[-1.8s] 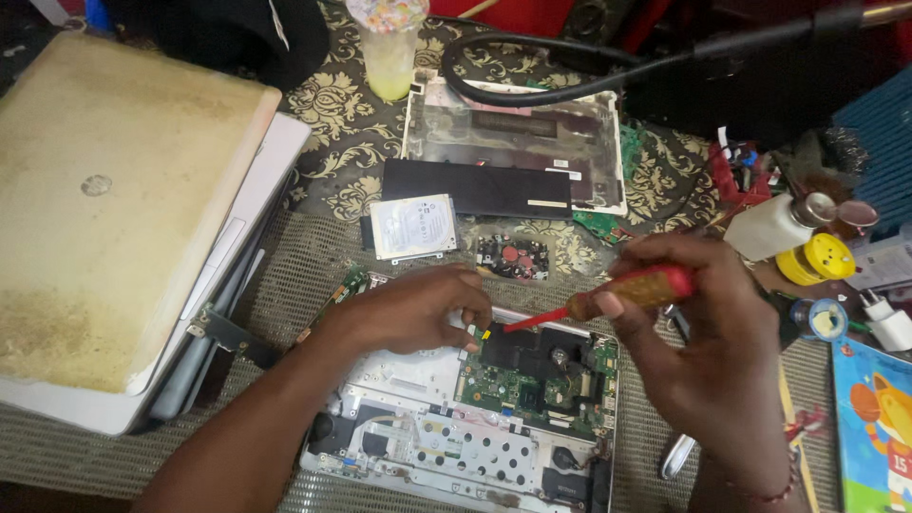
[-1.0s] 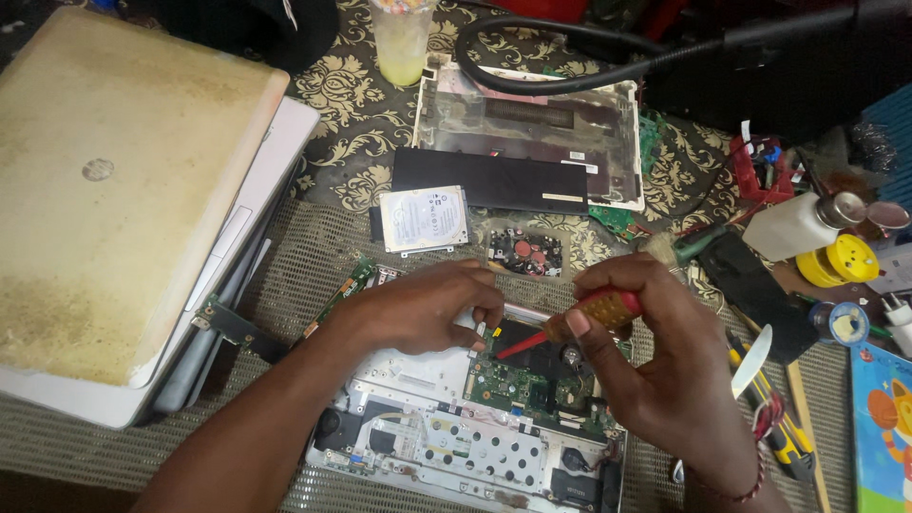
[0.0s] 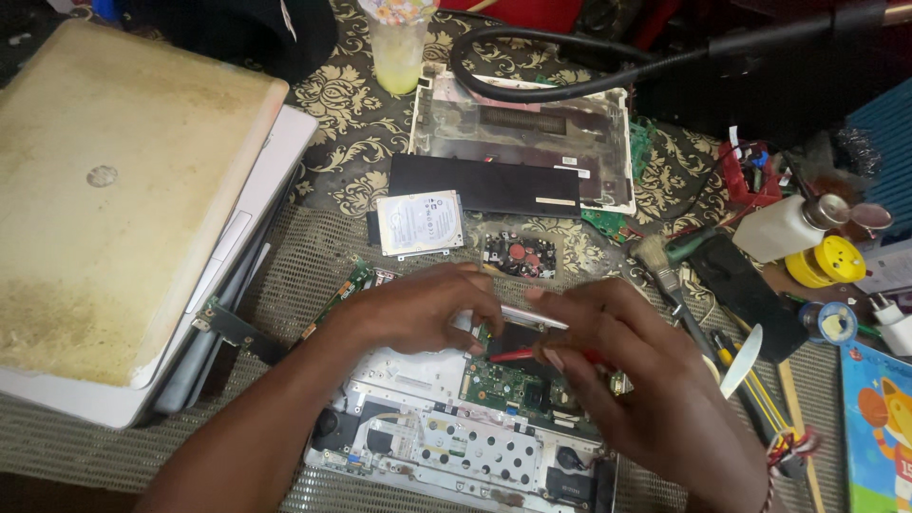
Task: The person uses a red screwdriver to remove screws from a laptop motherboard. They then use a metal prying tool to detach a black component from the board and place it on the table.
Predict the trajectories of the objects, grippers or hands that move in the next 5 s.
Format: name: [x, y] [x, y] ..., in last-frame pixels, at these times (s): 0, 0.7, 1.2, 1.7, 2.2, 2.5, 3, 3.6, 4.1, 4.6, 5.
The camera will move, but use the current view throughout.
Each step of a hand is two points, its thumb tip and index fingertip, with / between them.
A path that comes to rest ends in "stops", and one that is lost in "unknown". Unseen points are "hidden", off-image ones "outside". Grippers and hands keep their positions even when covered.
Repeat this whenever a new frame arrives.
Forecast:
red screwdriver with amber handle: [549, 351] [555, 322] [573, 328] [567, 341] [562, 338] [566, 342] [559, 352] [562, 348] stops
left hand: [480, 360]/[492, 343] [510, 371]/[514, 364] [508, 376]/[496, 355] [501, 373]/[505, 364] [479, 356]/[485, 358] [479, 361]/[486, 361] [481, 368]/[486, 362] [479, 354]/[490, 356] [488, 369]/[486, 361] stops
right hand: [552, 359]/[533, 301] [581, 318]/[573, 285] [552, 322]/[567, 266] [583, 349]/[558, 274] [576, 356]/[553, 296] [574, 366]/[551, 307] [549, 368]/[545, 334] [567, 366]/[563, 317] [556, 348]/[568, 317] [548, 369]/[562, 329] [572, 362]/[563, 312]

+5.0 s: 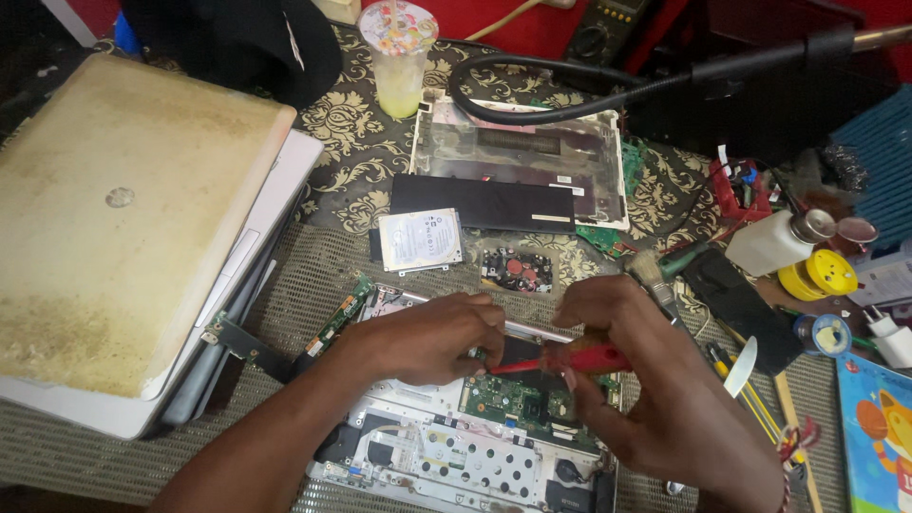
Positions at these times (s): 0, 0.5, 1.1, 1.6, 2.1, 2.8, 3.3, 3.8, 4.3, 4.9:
red screwdriver with amber handle: [561, 359] [558, 350] [571, 341] [710, 304] [716, 297] [613, 313] [556, 319] [556, 320] [552, 326] [552, 332]
left hand: [484, 379]/[488, 373] [484, 382]/[489, 371] [497, 378]/[487, 369] [497, 283]/[489, 285] [542, 256]/[538, 266] [480, 344]/[489, 331] [477, 355]/[488, 342] [478, 356]/[485, 345] [477, 354]/[486, 346] [504, 369]/[507, 353]
right hand: [566, 372]/[557, 324] [556, 358]/[566, 334] [584, 346]/[589, 320] [748, 304]/[804, 288] [754, 302]/[794, 284] [615, 313]/[645, 276] [572, 316]/[581, 285] [565, 317]/[575, 286] [548, 327]/[554, 288] [535, 339]/[558, 264]

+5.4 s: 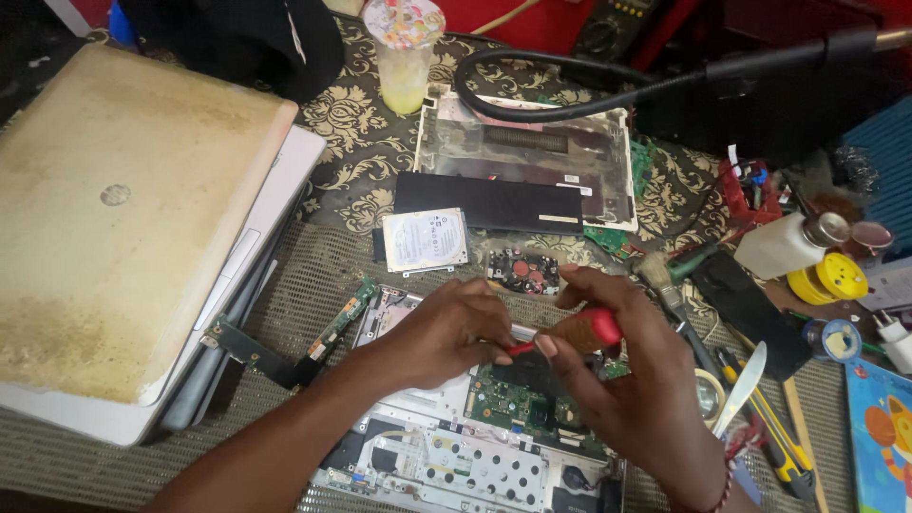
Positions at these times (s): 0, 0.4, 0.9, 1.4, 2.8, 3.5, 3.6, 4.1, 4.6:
left hand: [512, 367]/[516, 356] [516, 366]/[513, 356] [513, 376]/[516, 353] [514, 362]/[521, 352] [512, 359]/[525, 349] [513, 360]/[523, 353] [517, 370]/[508, 357] [506, 356]/[512, 350] [493, 367]/[505, 352]
right hand: [544, 347]/[572, 272] [549, 344]/[577, 268] [550, 338]/[588, 260] [551, 334]/[586, 258] [556, 330]/[590, 264] [559, 332]/[589, 268] [556, 333]/[584, 267] [564, 330]/[586, 279] [576, 332]/[577, 303]

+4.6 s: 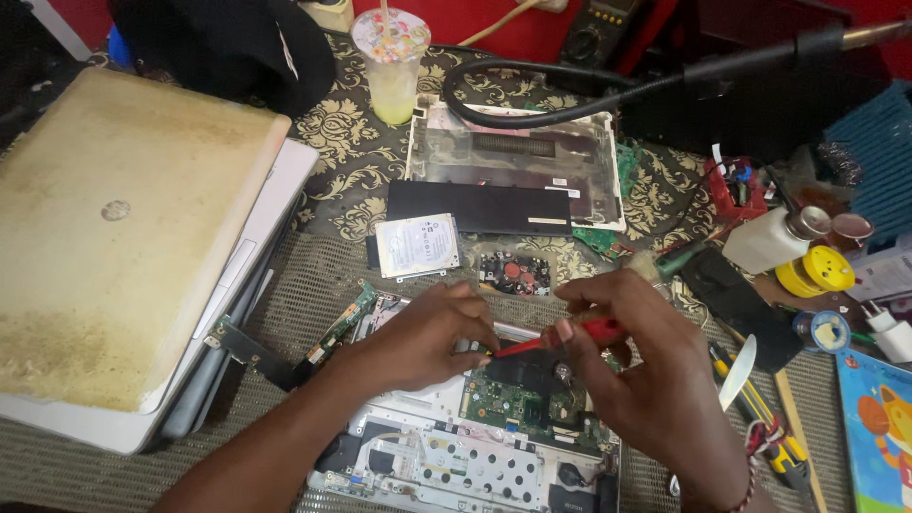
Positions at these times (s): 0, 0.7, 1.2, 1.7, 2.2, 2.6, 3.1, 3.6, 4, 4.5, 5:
red screwdriver with amber handle: [561, 338] [735, 320] [716, 317] [695, 318] [677, 313] [676, 316] [665, 317] [620, 340] [604, 333] [597, 337] [593, 341]
left hand: [486, 368]/[498, 352] [500, 305]/[498, 304] [523, 264]/[528, 263] [500, 337]/[506, 341] [469, 340]/[496, 345] [478, 344]/[492, 347] [482, 337]/[493, 341] [485, 336]/[490, 347] [508, 380]/[522, 357] [510, 380]/[524, 357] [516, 364]/[533, 353]
right hand: [558, 327]/[559, 299] [810, 295]/[838, 285] [764, 288]/[786, 279] [726, 287]/[740, 277] [708, 285]/[723, 275] [693, 289]/[705, 272] [680, 291]/[690, 272] [612, 319]/[604, 294] [603, 312]/[597, 290] [597, 313]/[618, 315] [576, 349]/[589, 317]

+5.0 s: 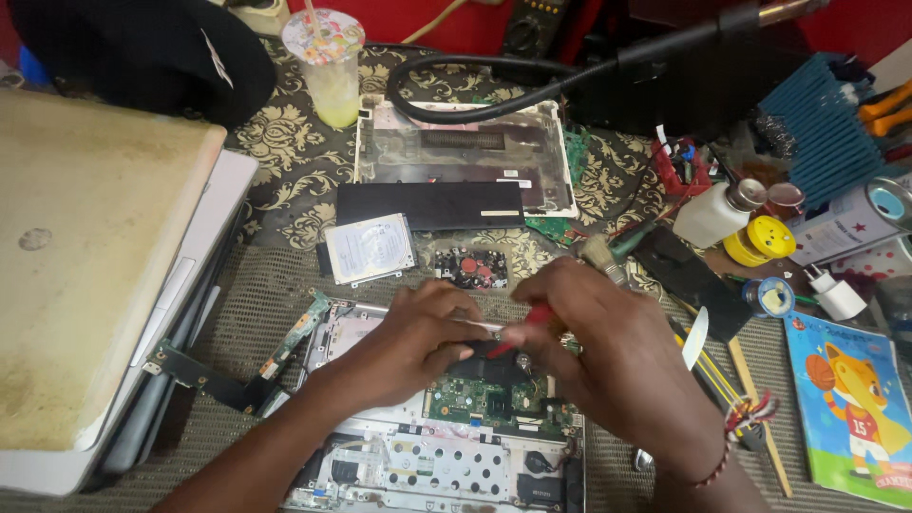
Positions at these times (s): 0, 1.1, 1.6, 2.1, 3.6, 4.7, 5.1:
red screwdriver with amber handle: [527, 328] [536, 323] [534, 332] [539, 312] stops
left hand: [471, 358]/[488, 345] [476, 362]/[489, 358] [500, 367]/[525, 331] [507, 358]/[522, 339] [501, 367]/[498, 356] [487, 364]/[490, 356] [486, 363]/[488, 355]
right hand: [510, 338]/[525, 305] [555, 332]/[516, 287] [546, 348]/[500, 287] [520, 305]/[525, 267] [522, 307]/[526, 276] [536, 312]/[534, 274] [543, 309]/[539, 270]

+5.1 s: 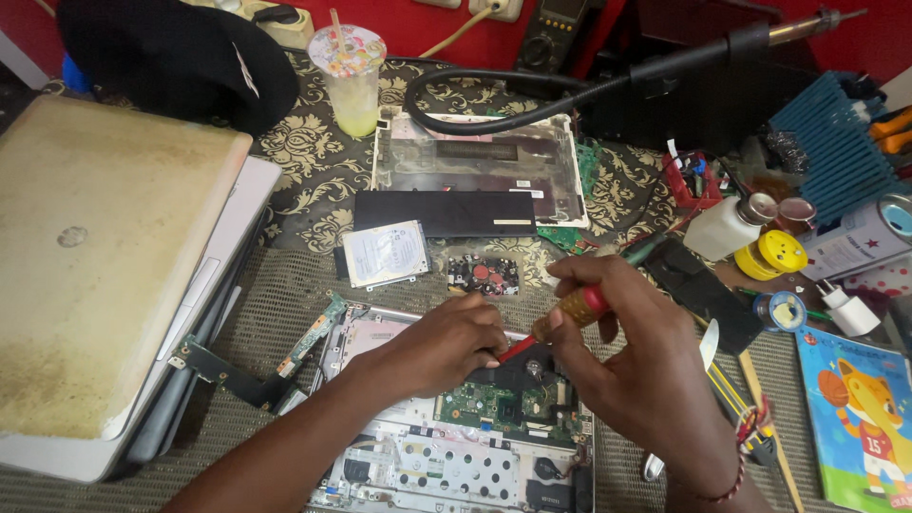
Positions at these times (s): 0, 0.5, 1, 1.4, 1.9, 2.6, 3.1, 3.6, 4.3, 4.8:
red screwdriver with amber handle: [553, 322] [606, 314] [576, 323] [551, 326] [551, 325] [553, 344] [549, 338] [557, 340] [547, 342] [569, 332]
left hand: [497, 369]/[500, 362] [469, 354]/[496, 367] [485, 371]/[496, 370] [488, 372]/[498, 367] [493, 373]/[494, 369] [500, 375]/[492, 371] [491, 364]/[494, 363] [485, 370]/[498, 366] [498, 371]/[491, 370] [499, 355]/[490, 354]
right hand: [557, 314]/[554, 277] [629, 300]/[628, 267] [572, 312]/[568, 284] [555, 319]/[548, 287] [558, 314]/[550, 286] [555, 355]/[529, 298] [552, 339]/[536, 309] [553, 330]/[551, 272] [552, 346]/[534, 292] [575, 326]/[562, 292]

